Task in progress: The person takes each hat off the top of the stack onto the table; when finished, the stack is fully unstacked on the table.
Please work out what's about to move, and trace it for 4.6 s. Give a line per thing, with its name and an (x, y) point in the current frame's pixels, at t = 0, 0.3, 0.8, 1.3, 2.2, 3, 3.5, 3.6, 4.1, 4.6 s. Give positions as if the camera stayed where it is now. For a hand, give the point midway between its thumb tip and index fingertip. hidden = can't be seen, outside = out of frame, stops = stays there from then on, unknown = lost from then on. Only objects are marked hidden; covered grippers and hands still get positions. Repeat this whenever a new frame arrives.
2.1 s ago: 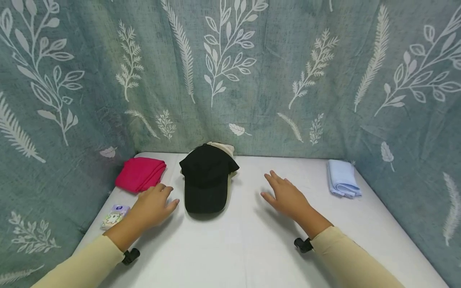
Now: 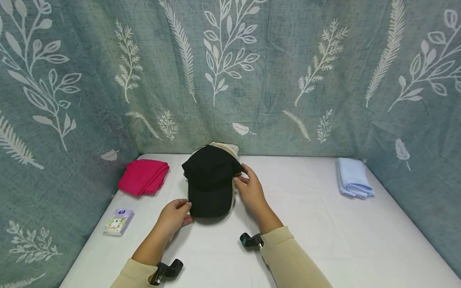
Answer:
black baseball cap: (211, 180) (210, 181) (209, 182) (209, 183) (218, 185) (233, 186) (246, 184) (248, 184) (260, 182) (270, 184)
left hand: (196, 199) (197, 201) (197, 201) (197, 201) (204, 203) (218, 205) (230, 202) (233, 202) (245, 199) (255, 199)
right hand: (243, 169) (243, 170) (242, 172) (242, 173) (250, 174) (266, 176) (278, 173) (280, 172) (292, 172) (300, 175)

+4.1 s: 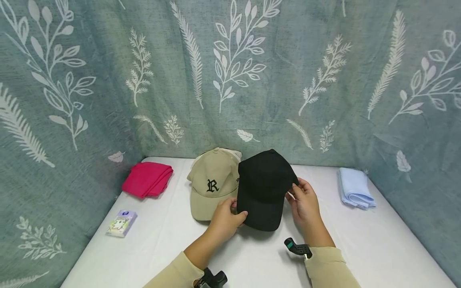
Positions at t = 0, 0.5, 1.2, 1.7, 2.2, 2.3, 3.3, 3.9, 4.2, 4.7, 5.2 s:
left hand: (248, 204) (258, 204) (261, 209) (261, 209) (260, 209) (259, 209) (257, 207) (256, 211) (254, 214) (246, 212) (236, 210)
right hand: (295, 178) (302, 182) (301, 187) (296, 187) (291, 187) (290, 186) (293, 187) (297, 188) (295, 186) (290, 184) (280, 183)

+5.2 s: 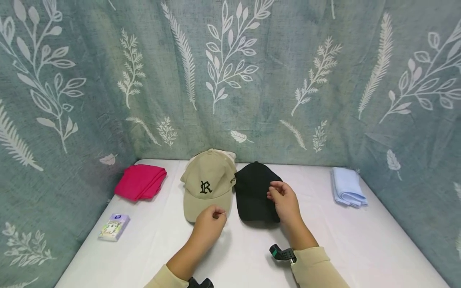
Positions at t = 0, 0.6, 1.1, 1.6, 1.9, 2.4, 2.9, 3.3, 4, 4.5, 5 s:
left hand: (230, 211) (213, 207) (204, 208) (194, 205) (191, 204) (194, 205) stops
right hand: (274, 183) (259, 186) (249, 184) (242, 181) (239, 181) (235, 183) (232, 185) (232, 186) (232, 185) (232, 182) (240, 176)

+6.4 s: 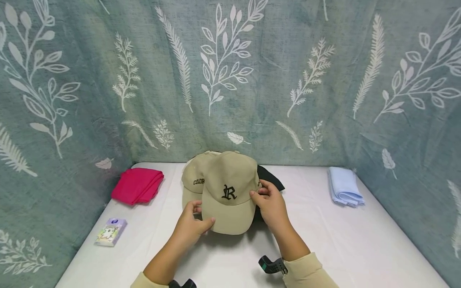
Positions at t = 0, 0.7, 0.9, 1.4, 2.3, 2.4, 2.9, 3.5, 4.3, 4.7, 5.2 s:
khaki cap with letter R: (230, 191) (251, 191) (260, 191) (275, 188) (297, 192) (300, 192) (309, 195) (311, 197) (307, 199) stops
left hand: (215, 208) (234, 207) (243, 206) (258, 204) (278, 205) (281, 206) (292, 213) (298, 219) (297, 220) (300, 223) (300, 225)
right hand: (259, 183) (279, 184) (288, 183) (304, 182) (327, 188) (330, 189) (339, 192) (340, 193) (331, 195) stops

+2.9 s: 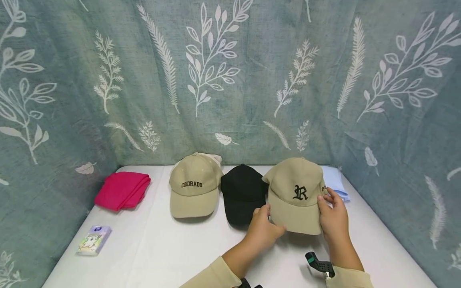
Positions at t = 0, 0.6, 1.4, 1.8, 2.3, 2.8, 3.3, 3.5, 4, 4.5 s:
left hand: (281, 213) (287, 218) (286, 219) (288, 222) (288, 224) (291, 227) (271, 228) (264, 228) (240, 229) (215, 216)
right hand: (325, 190) (327, 191) (318, 193) (315, 193) (316, 196) (320, 196) (302, 189) (296, 190) (272, 194) (256, 192)

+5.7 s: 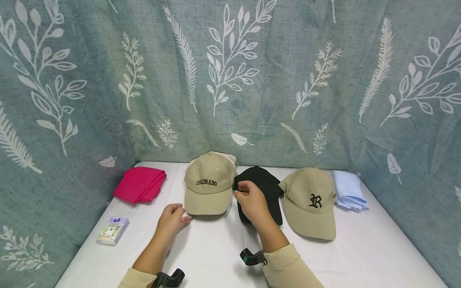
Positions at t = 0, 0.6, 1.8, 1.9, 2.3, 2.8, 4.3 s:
right hand: (242, 185) (233, 185) (231, 186) (231, 185) (231, 185) (230, 184) (239, 180)

